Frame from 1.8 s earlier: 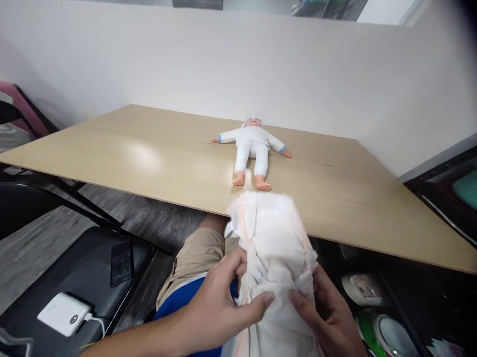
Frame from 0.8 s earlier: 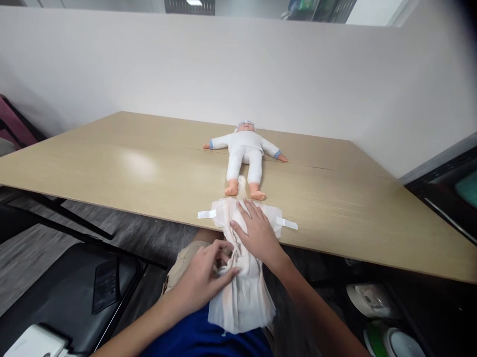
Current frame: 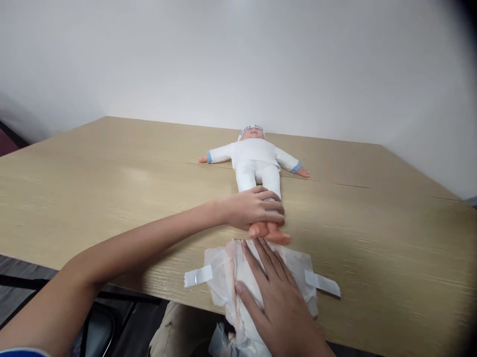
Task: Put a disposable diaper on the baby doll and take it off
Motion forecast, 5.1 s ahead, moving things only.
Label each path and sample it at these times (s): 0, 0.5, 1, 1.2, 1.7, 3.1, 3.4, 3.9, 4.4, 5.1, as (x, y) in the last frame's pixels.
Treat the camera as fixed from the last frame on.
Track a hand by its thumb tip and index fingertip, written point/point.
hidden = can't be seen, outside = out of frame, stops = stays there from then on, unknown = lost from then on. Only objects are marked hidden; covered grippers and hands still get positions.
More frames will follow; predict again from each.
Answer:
white disposable diaper: (247, 307) (254, 250) (246, 204) (246, 204) (252, 206) (255, 165) (254, 171) (252, 184) (253, 196) (251, 193)
baby doll in white outfit: (256, 164) (267, 143) (261, 141) (256, 145) (258, 160) (254, 164) (254, 164) (254, 174) stops
left hand: (268, 227)/(279, 229) (292, 148)/(297, 135) (288, 143)/(295, 130) (284, 156)/(292, 139) (234, 205)/(245, 194) (248, 141)/(245, 144) (245, 149)/(241, 160) (236, 147)/(237, 146) (279, 185)/(273, 171) (271, 186)/(271, 169)
right hand: (239, 282)/(241, 242) (235, 201)/(239, 185) (243, 171)/(241, 168) (266, 183)/(263, 177) (290, 208)/(269, 196) (272, 148)/(269, 156) (267, 154)/(261, 157) (291, 185)/(293, 186) (288, 195)/(296, 200) (268, 169)/(270, 170)

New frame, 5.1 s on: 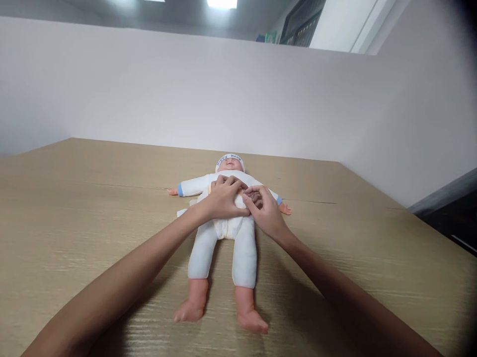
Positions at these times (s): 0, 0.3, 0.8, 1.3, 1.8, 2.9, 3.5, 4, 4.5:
white disposable diaper: (228, 220) (230, 214) (221, 213) (221, 216) (224, 214) (228, 214) (229, 216) stops
left hand: (248, 211)/(246, 193) (237, 190)/(238, 182) (191, 210)/(183, 209) (190, 194)/(183, 206) (215, 177)/(213, 185) (226, 234)/(210, 235) (223, 235)/(215, 235) (219, 233)/(207, 217) (219, 227)/(221, 224)
right hand: (243, 194)/(245, 194) (249, 211)/(240, 193) (219, 195)/(212, 191) (210, 195)/(207, 186) (217, 185)/(213, 178) (234, 238)/(240, 241) (231, 248)/(233, 239) (240, 232)/(249, 229) (239, 232)/(242, 233)

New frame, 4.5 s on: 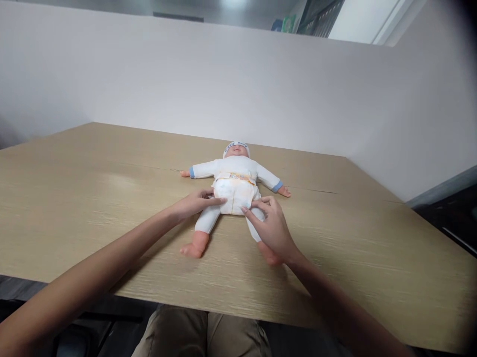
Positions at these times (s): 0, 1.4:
white disposable diaper: (235, 193) outside
baby doll in white outfit: (236, 178) outside
left hand: (229, 199)/(229, 199) outside
right hand: (245, 206)/(247, 207) outside

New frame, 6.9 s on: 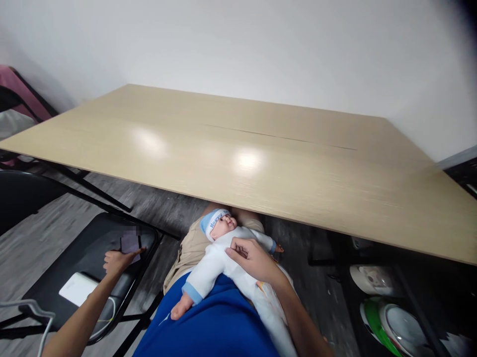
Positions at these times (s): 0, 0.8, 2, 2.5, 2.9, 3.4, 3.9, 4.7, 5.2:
black smartphone: (130, 244) (159, 244) (179, 252) (181, 251) (181, 251) (178, 249) stops
left hand: (145, 245)/(114, 249) (176, 253)/(152, 241) (168, 266)/(166, 240) (168, 259)/(168, 239) (171, 265)/(167, 240) (166, 260)/(168, 238) (170, 265)/(166, 239) (162, 253)/(169, 240) (163, 252)/(169, 238)
right hand: (226, 249)/(238, 259) (173, 276)/(179, 238) (181, 273)/(180, 245) (179, 271)/(180, 242) (181, 269)/(180, 241) (185, 264)/(177, 237) (179, 265)/(179, 235) (184, 266)/(178, 231) (183, 263)/(178, 233)

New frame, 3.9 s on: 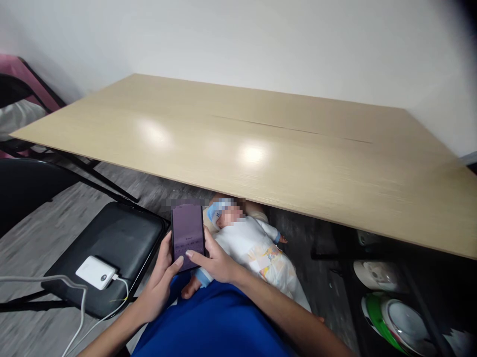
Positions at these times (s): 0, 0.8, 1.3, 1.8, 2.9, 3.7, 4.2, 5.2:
black smartphone: (188, 237) (186, 237) (186, 236) (162, 234) (134, 232) stops
left hand: (179, 251)/(174, 227) (172, 240)/(177, 228) (172, 239)/(177, 226) (149, 230)/(156, 228) (123, 232)/(126, 232) (133, 233)/(124, 231) (132, 233)/(124, 231) (130, 239)/(125, 230)
right hand: (188, 251)/(187, 224) (192, 252)/(187, 220) (192, 250)/(186, 221) (258, 239)/(248, 235) (282, 235)/(280, 235) (264, 237)/(273, 253) stops

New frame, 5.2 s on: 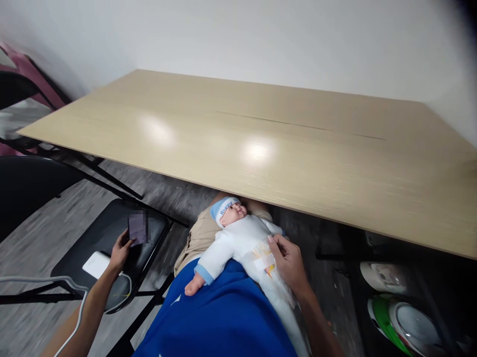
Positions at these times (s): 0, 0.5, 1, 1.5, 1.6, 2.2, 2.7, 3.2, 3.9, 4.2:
left hand: (134, 236)/(130, 227) (142, 230)/(131, 227) (127, 230)/(129, 229) (127, 232)/(129, 229) (126, 232)/(129, 229) (134, 233)/(130, 228) (139, 230)/(129, 228) (129, 230)/(129, 229) (132, 230)/(129, 229) (133, 230)/(129, 229)

